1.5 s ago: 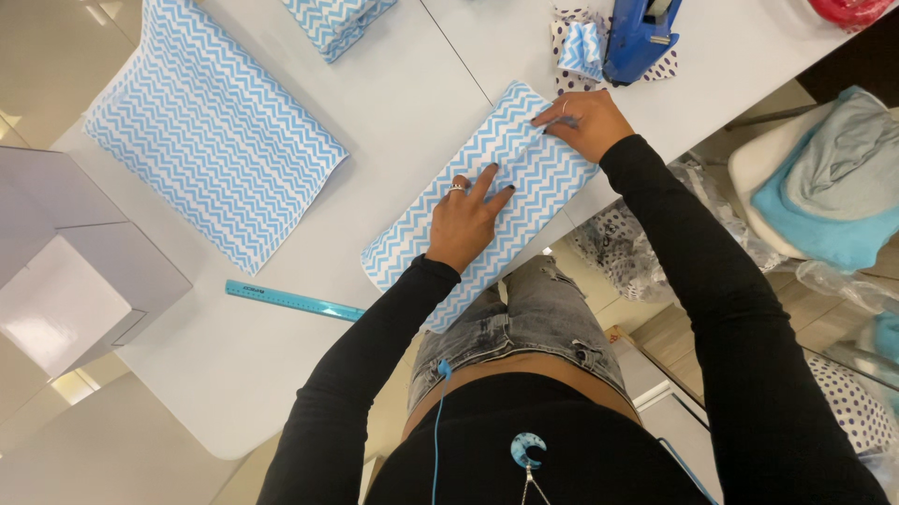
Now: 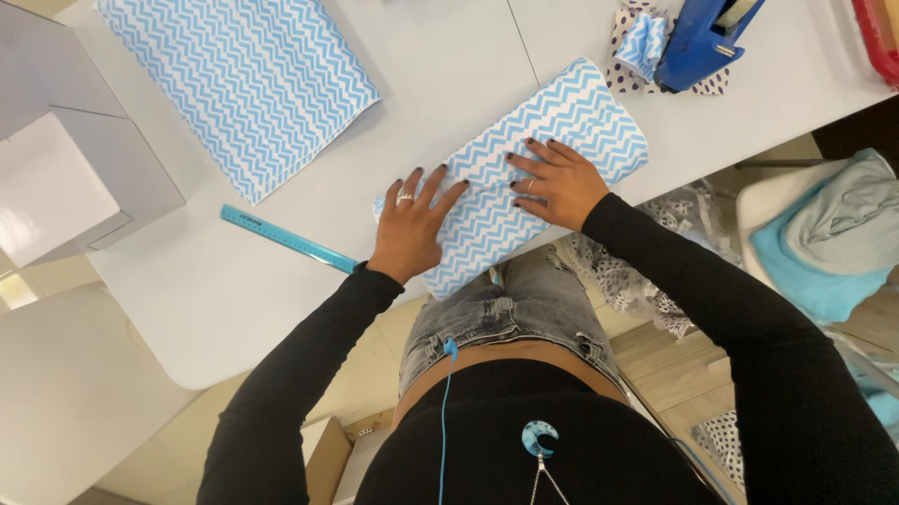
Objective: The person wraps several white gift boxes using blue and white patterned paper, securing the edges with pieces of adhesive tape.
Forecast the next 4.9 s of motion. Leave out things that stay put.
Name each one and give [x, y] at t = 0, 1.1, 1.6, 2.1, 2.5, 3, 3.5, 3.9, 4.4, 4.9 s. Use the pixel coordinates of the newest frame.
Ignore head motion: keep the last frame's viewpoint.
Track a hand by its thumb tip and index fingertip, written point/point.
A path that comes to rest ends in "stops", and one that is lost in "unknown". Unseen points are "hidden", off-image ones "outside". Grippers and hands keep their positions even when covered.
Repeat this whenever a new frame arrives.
left hand: [430, 228]/[464, 182] [407, 243]/[420, 233] [464, 219]/[466, 194] [494, 214]/[489, 182] [489, 214]/[488, 182] [495, 206]/[487, 183] [490, 203]/[491, 183] stops
right hand: [513, 199]/[514, 187] [506, 202]/[489, 184] [510, 202]/[506, 175] [513, 194]/[513, 172] [600, 100]/[612, 110] [601, 102]/[601, 105] [551, 174]/[540, 158] [730, 28]/[721, 40] [711, 72]/[708, 77] [699, 78]/[695, 80]

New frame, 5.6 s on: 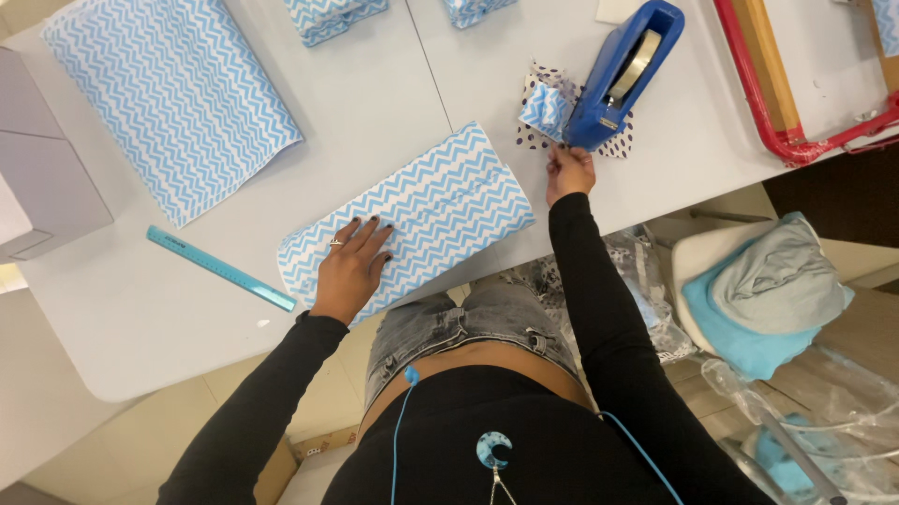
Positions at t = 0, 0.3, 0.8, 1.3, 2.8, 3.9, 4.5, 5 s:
white box in blue chevron wrapping paper: [406, 223] [402, 226] [394, 230] [400, 224] [418, 159] stops
piece of clear tape: [553, 146] [557, 145] [445, 198] [448, 194] hidden hidden hidden hidden
left hand: [387, 253]/[390, 230] [385, 254]/[389, 236] [388, 252]/[415, 219] [407, 245]/[433, 210] [424, 204]/[408, 169] [452, 211]/[446, 178] [454, 211]/[447, 179] [440, 203]/[447, 179]
right hand: [555, 144]/[573, 148] [562, 144]/[564, 132] [456, 204]/[453, 194] [458, 192]/[455, 184] [457, 177]/[438, 138] [621, 115]/[622, 119] [591, 168]/[595, 168] [575, 152]/[594, 150]

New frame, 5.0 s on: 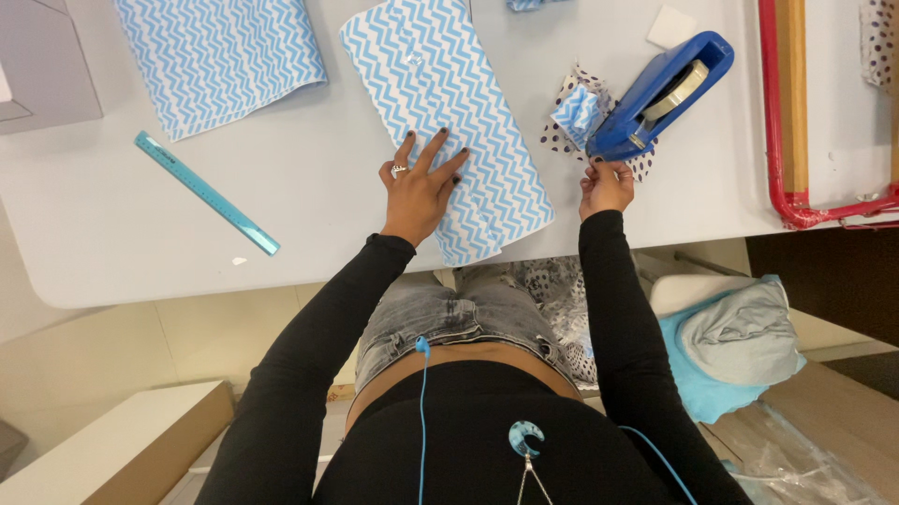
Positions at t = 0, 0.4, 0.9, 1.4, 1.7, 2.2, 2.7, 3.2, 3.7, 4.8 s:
white box in blue chevron wrapping paper: [447, 123] [444, 126] [436, 126] [435, 123] [446, 128] [444, 146] [450, 145] [455, 162] [449, 170] [466, 150]
piece of clear tape: [593, 160] [565, 145] [456, 171] [453, 164] hidden hidden hidden hidden hidden hidden
left hand: [453, 175]/[466, 152] [456, 175]/[451, 135] [453, 173]/[451, 137] [451, 179]/[452, 140] [408, 180]/[397, 157] [388, 116]/[373, 96] [394, 48]/[384, 47] [397, 64]/[389, 64] [387, 85]/[396, 82] [373, 49]/[383, 91]
right hand: [593, 160]/[612, 162] [576, 150]/[580, 141] [470, 173]/[464, 167] [486, 186]/[483, 185] [540, 160]/[524, 145] [487, 104]/[491, 69] [448, 34]/[465, 17] [474, 49]/[485, 38] [476, 59]/[467, 67] [474, 31]/[488, 67]

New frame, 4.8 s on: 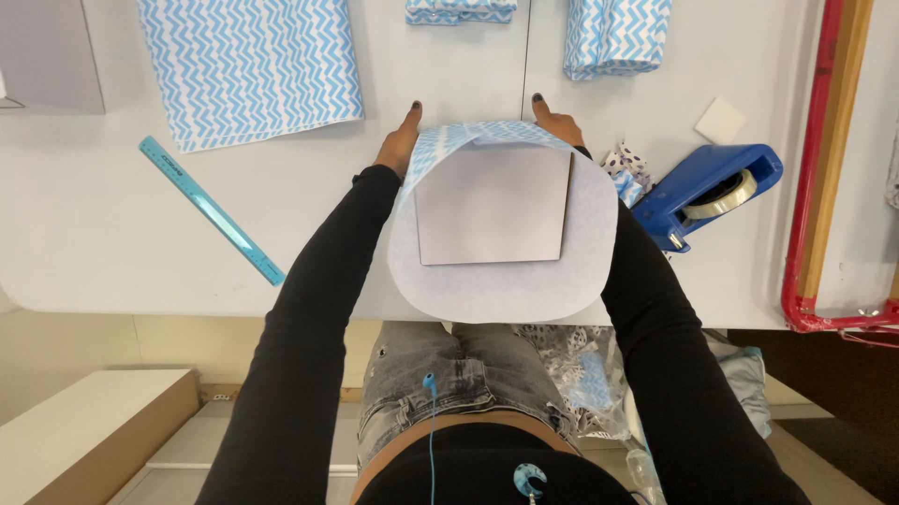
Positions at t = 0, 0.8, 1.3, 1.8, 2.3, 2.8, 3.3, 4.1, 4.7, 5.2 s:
white box in blue chevron wrapping paper: [496, 210] [499, 175] [499, 175] [500, 171] [498, 162] [493, 172] [495, 174] [499, 172] [498, 185] [501, 187]
left hand: [422, 103]/[419, 135] [477, 242]/[461, 173] [478, 250]/[490, 213] [475, 205]/[470, 203] [502, 246]/[510, 202] [497, 252]/[503, 207] [491, 219]/[505, 202] [464, 155]/[449, 100] [476, 155]/[501, 126] [471, 221]/[500, 165]
right hand: [526, 93]/[530, 125] [519, 231]/[539, 179] [516, 241]/[507, 211] [525, 207]/[529, 213] [520, 190]/[555, 157] [504, 130]/[485, 124] [518, 164]/[465, 163] [537, 168]/[571, 86] [547, 136]/[504, 125] [540, 196]/[505, 156]

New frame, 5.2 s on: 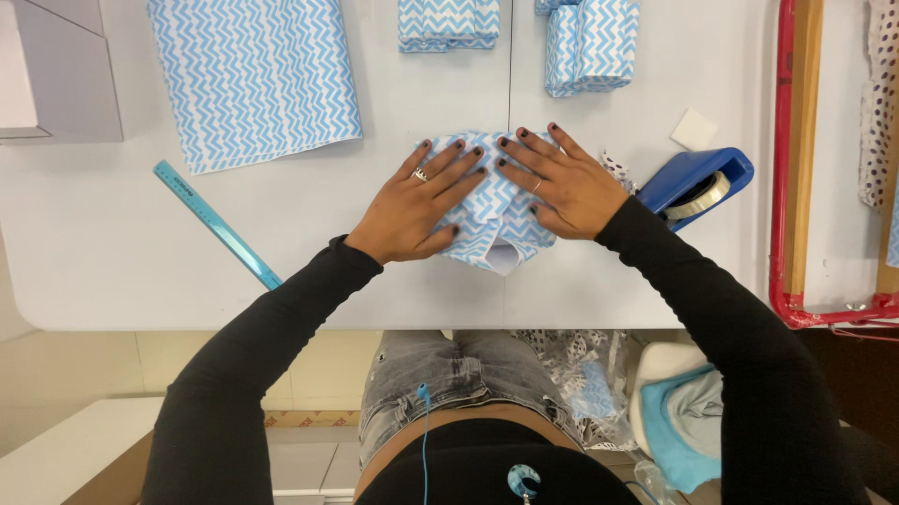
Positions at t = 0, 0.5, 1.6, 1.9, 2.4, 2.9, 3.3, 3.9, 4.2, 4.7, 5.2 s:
white box in blue chevron wrapping paper: [492, 194] [487, 192] [484, 175] [483, 172] [484, 168] [485, 167] [484, 167] [484, 169] [481, 173] [481, 179] [479, 182]
piece of clear tape: hidden hidden hidden hidden hidden hidden hidden hidden [606, 232] [516, 168] [482, 164]
left hand: [463, 226]/[489, 172] [473, 226]/[470, 212] [493, 260]/[507, 203] [490, 259]/[505, 201] [488, 258]/[504, 199] [486, 258]/[505, 199] stops
right hand: [530, 202]/[494, 165] [513, 225]/[505, 199] [696, 233]/[700, 222] [668, 230]/[662, 234] [659, 258]/[658, 260] [633, 257]/[632, 261] [638, 256]/[638, 257] [626, 257]/[647, 256] [605, 231]/[620, 238] [525, 165]/[529, 154] [495, 161]/[488, 164]

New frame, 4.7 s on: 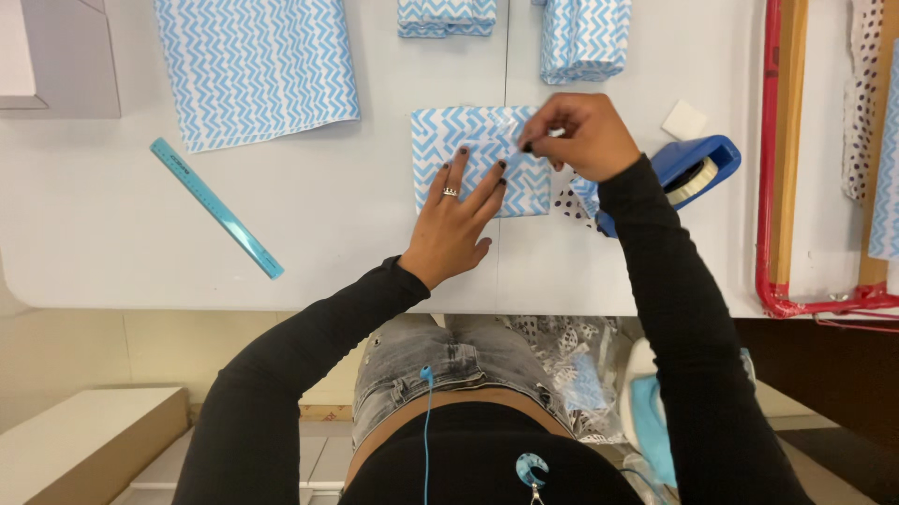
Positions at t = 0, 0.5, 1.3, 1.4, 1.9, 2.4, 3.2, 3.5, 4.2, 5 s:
white box in blue chevron wrapping paper: [480, 161] [479, 163] [479, 153] [480, 154] [475, 169] [457, 224] [453, 238] [456, 243] [457, 219] [460, 225]
piece of clear tape: [515, 149] [482, 146] [483, 131] hidden hidden hidden hidden hidden hidden hidden
left hand: [483, 239]/[503, 184] [482, 233]/[502, 184] [511, 241]/[508, 182] [503, 211]/[487, 160] [356, 193]/[399, 208] [369, 258]/[384, 196] [426, 237]/[381, 173] [399, 209]/[402, 146] [438, 276]/[443, 231] [434, 245]/[430, 163]
right hand: [524, 144]/[528, 132] [495, 142]/[488, 145] [537, 133]/[524, 130] [563, 100]/[554, 90] [548, 207]/[544, 196] [491, 285]/[528, 212] [490, 249]/[531, 207] [528, 199]/[528, 162] [481, 265]/[465, 246] [485, 224]/[507, 169]

